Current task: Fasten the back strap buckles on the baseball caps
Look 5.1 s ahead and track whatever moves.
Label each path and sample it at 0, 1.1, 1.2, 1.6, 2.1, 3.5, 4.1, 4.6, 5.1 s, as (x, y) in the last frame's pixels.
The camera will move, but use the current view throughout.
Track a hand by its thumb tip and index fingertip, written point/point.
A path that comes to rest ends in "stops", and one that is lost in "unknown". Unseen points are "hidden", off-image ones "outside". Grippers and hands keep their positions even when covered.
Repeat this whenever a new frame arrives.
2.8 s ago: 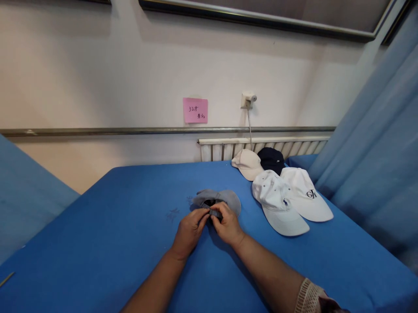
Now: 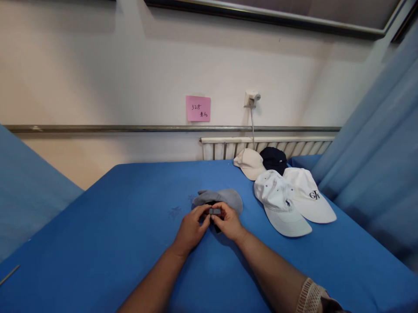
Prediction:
gray denim baseball cap: (219, 198) (219, 199) (219, 199) (219, 197) (218, 200) (208, 214) (220, 189) (162, 185) (155, 196)
left hand: (210, 216)/(213, 207) (203, 211)/(205, 213) (202, 209)/(205, 210) (208, 218)/(213, 207) (201, 212)/(206, 212) (185, 210)/(185, 195) (198, 206)/(198, 207) (149, 195)/(147, 189) unknown
right hand: (211, 216)/(211, 210) (212, 217)/(210, 213) (213, 217)/(210, 210) (213, 216)/(210, 212) (209, 221)/(209, 219) (233, 198)/(238, 193) (231, 199)/(231, 192) (211, 216)/(212, 216) (277, 192)/(292, 183)

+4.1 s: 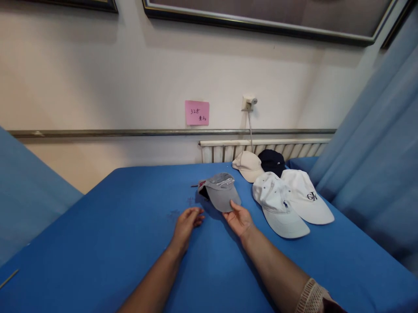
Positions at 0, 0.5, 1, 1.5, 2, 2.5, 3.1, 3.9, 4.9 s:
gray denim baseball cap: (219, 191) (161, 188) (155, 198) (147, 211) stops
pale blue Polo baseball cap: (278, 203) (278, 203) (275, 198) (223, 211) (224, 211) (225, 211) (227, 212) stops
left hand: (197, 208)/(197, 209) (149, 198)/(147, 192) unknown
right hand: (230, 201)/(230, 194) (209, 218)/(210, 219) (275, 194)/(290, 185) (244, 195)/(239, 193) (203, 239)/(196, 225) (210, 231)/(206, 223) (210, 232)/(206, 224) (210, 227)/(204, 223) (204, 232)/(204, 219)

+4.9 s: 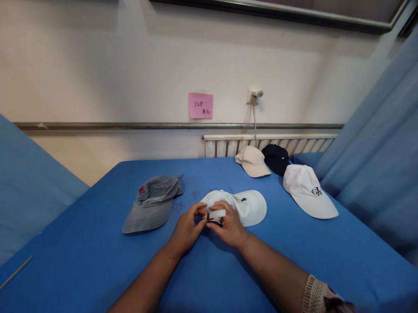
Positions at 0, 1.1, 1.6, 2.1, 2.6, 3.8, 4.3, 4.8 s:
pale blue Polo baseball cap: (234, 205) (228, 207) (211, 223) (193, 241) (226, 202) (153, 195) stops
beige baseball cap: (253, 161) (253, 161) (253, 161) (253, 161) (253, 161) (253, 161) (246, 158) (230, 190)
left hand: (208, 220)/(208, 207) (182, 205)/(173, 198) unknown
right hand: (209, 224)/(209, 211) (232, 198)/(233, 198) unknown

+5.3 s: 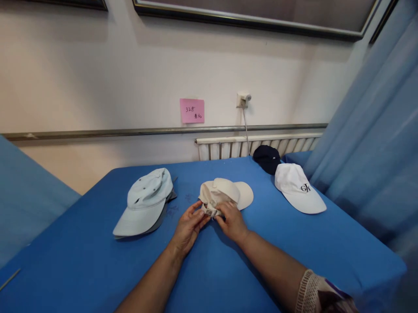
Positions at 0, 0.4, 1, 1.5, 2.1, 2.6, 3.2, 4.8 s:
left hand: (206, 212)/(203, 203) (206, 212)/(204, 207) (214, 222)/(217, 218) (213, 221)/(217, 216) (214, 221)/(216, 215) (212, 221)/(217, 215) (214, 226)/(220, 220) (221, 232)/(221, 225)
right hand: (216, 216)/(213, 211) (218, 215)/(214, 208) (219, 222)/(211, 211) (219, 224)/(212, 209) (223, 219)/(215, 211) (215, 222)/(214, 213) (218, 228)/(211, 204) (219, 220)/(219, 211)

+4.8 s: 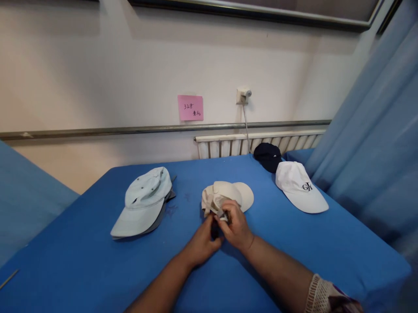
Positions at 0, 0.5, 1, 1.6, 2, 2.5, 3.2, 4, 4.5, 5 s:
beige baseball cap: (227, 195) (190, 215) (197, 226) (185, 166) (142, 194) (140, 198) stops
white CK baseball cap: (300, 185) (300, 185) (300, 185) (300, 185) (300, 185) (300, 185) (297, 183) (218, 194) (227, 195) (228, 195)
left hand: (221, 233)/(221, 225) (166, 202)/(180, 198) unknown
right hand: (219, 220)/(218, 212) (226, 203)/(224, 198) (219, 212)/(215, 210) (228, 202)/(225, 198) (223, 209)/(222, 207) (222, 208)/(221, 206) (302, 183)/(301, 182) (225, 198)/(219, 190) (219, 214)/(215, 212) (220, 216)/(215, 215)

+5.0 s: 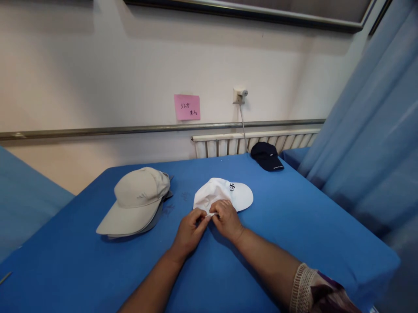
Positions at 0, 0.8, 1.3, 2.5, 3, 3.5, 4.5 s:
white CK baseball cap: (223, 194) (224, 193) (222, 195) (222, 194) (185, 217) (196, 236) (130, 179)
left hand: (208, 217)/(206, 221) (211, 218)/(210, 216) (207, 215)/(209, 212) (214, 236)/(221, 226) (164, 205)/(175, 202) unknown
right hand: (216, 214)/(211, 214) (217, 210)/(214, 209) (211, 211)/(205, 207) (208, 216)/(207, 215) (222, 196)/(220, 193) (217, 205)/(211, 201) (231, 192)/(227, 194)

